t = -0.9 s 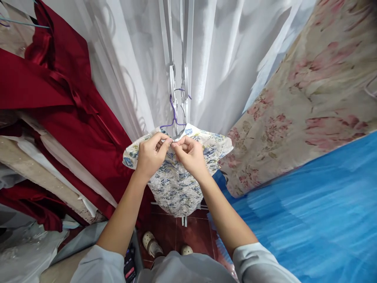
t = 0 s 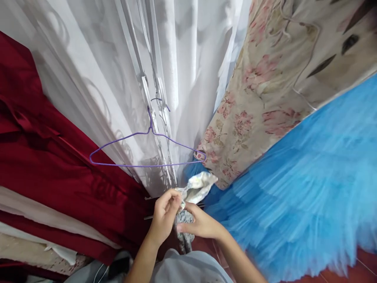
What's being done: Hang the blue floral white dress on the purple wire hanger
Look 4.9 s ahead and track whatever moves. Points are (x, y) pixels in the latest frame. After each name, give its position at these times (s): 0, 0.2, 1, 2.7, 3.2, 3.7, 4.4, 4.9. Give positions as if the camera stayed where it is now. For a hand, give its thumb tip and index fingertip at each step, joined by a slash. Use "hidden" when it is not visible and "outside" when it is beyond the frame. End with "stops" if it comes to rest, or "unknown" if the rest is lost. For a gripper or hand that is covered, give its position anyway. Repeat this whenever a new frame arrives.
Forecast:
blue floral white dress: (190, 204) (191, 229) (206, 188) hidden hidden (166, 198) (168, 183) (166, 182)
purple wire hanger: (150, 141) (150, 141) (150, 141) hidden hidden (166, 139) stops
left hand: (177, 197)/(178, 203) (190, 202)/(192, 207) (163, 207)/(164, 210) unknown
right hand: (177, 224)/(175, 211) (184, 218)/(184, 210) (212, 132)/(212, 132) (204, 184)/(188, 178) (245, 213)/(236, 218) (193, 206)/(187, 209) (173, 201)/(175, 209) (165, 143)/(165, 151)

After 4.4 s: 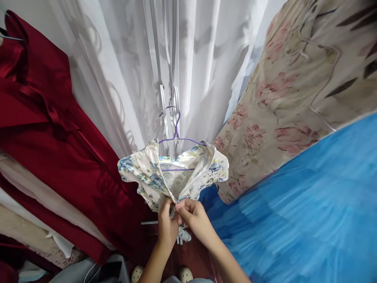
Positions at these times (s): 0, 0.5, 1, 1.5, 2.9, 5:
blue floral white dress: (172, 187) (171, 186) (179, 193) (189, 182) (181, 201) (173, 196)
left hand: (177, 208)/(178, 203) (181, 214)/(184, 214) (161, 148)/(163, 149) (137, 184)/(137, 186) (142, 194)/(137, 196) (158, 226)/(170, 214)
right hand: (176, 207)/(177, 214) (175, 147)/(173, 155) (178, 164)/(183, 172) (180, 193)/(183, 200) (203, 154)/(194, 145) (181, 209)/(183, 203)

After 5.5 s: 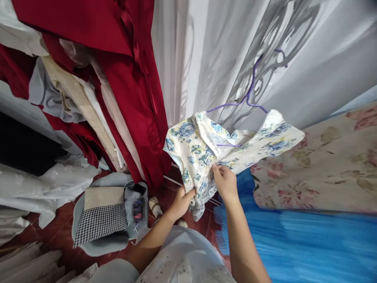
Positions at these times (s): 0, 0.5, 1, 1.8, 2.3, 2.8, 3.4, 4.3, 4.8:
blue floral white dress: (209, 157) (204, 154) (217, 152) (228, 150) (223, 184) (261, 216) (223, 159) (224, 158) (189, 176)
purple wire hanger: (244, 108) (244, 108) (244, 108) (244, 108) (244, 108) (244, 108) (244, 108) (197, 100) (225, 131)
left hand: (196, 190)/(197, 184) (187, 169)/(184, 162) (205, 187)/(207, 193) unknown
right hand: (213, 165)/(213, 171) (207, 166)/(207, 177) (245, 122)/(237, 133) (227, 147)/(231, 157) (213, 183)/(214, 174) (318, 194)/(304, 195) (289, 129)/(272, 121) (291, 137)/(261, 149) (277, 191)/(253, 188)

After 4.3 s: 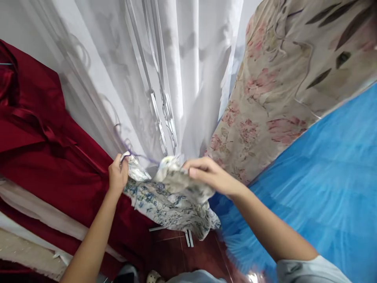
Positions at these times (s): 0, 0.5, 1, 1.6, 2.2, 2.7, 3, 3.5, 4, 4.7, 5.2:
blue floral white dress: (174, 197) (152, 243) (183, 214) (172, 199) (170, 204) (181, 187) (182, 183) (176, 189) (190, 191) (226, 232) (195, 209)
purple wire hanger: (133, 153) (161, 176) (169, 151) stops
left hand: (129, 158)/(127, 163) (212, 167)/(215, 182) (145, 204)/(147, 197) (165, 224)/(161, 216) (153, 222)/(141, 216) (189, 213)/(194, 217) (195, 217)/(197, 219) (163, 153)/(165, 154) (139, 185)/(141, 184) (213, 232)/(210, 230) (151, 210)/(148, 210)
right hand: (192, 170)/(187, 181) (218, 200)/(207, 206) (234, 164)/(221, 165) (179, 216)/(182, 218) (175, 212)/(181, 220) (182, 177)/(183, 182) (179, 156)/(179, 160) (177, 163)/(181, 169) (178, 194)/(184, 200) (226, 203)/(232, 206) (200, 157)/(193, 151)

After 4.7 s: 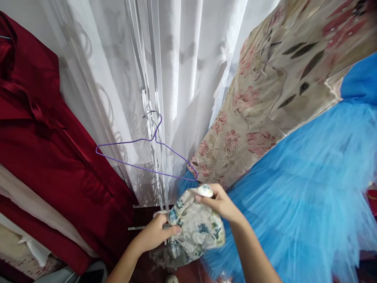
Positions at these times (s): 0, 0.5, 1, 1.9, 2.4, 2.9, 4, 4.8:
blue floral white dress: (191, 226) (166, 202) (148, 181) (110, 223) (146, 211) (152, 196) (147, 180) (142, 185)
purple wire hanger: (152, 148) (152, 148) (152, 148) (98, 155) (147, 143) (139, 140) stops
left hand: (180, 226)/(179, 225) (125, 200)/(123, 200) (111, 142)/(114, 136) (128, 147)/(136, 147) (174, 147)/(186, 149) unknown
right hand: (195, 199)/(200, 203) (179, 155)/(174, 149) (181, 155)/(178, 148) (200, 214)/(183, 232) (190, 218)/(185, 226) (163, 199)/(166, 208) (150, 149)/(148, 154) (143, 153)/(149, 161)

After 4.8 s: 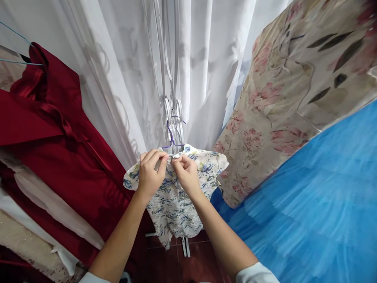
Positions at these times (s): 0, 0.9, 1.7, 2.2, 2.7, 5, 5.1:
blue floral white dress: (176, 193) (196, 206) (210, 202) (175, 192) (170, 178) hidden (171, 201)
left hand: (166, 157)/(167, 159) (167, 190)/(169, 191) (186, 207)/(184, 203) (128, 183)/(130, 181) (123, 160)/(125, 156) unknown
right hand: (172, 160)/(178, 168) (189, 208)/(188, 204) (219, 151)/(218, 154) (195, 157)/(192, 154) (192, 156)/(191, 153) (224, 179)/(225, 175) (203, 192)/(202, 195)

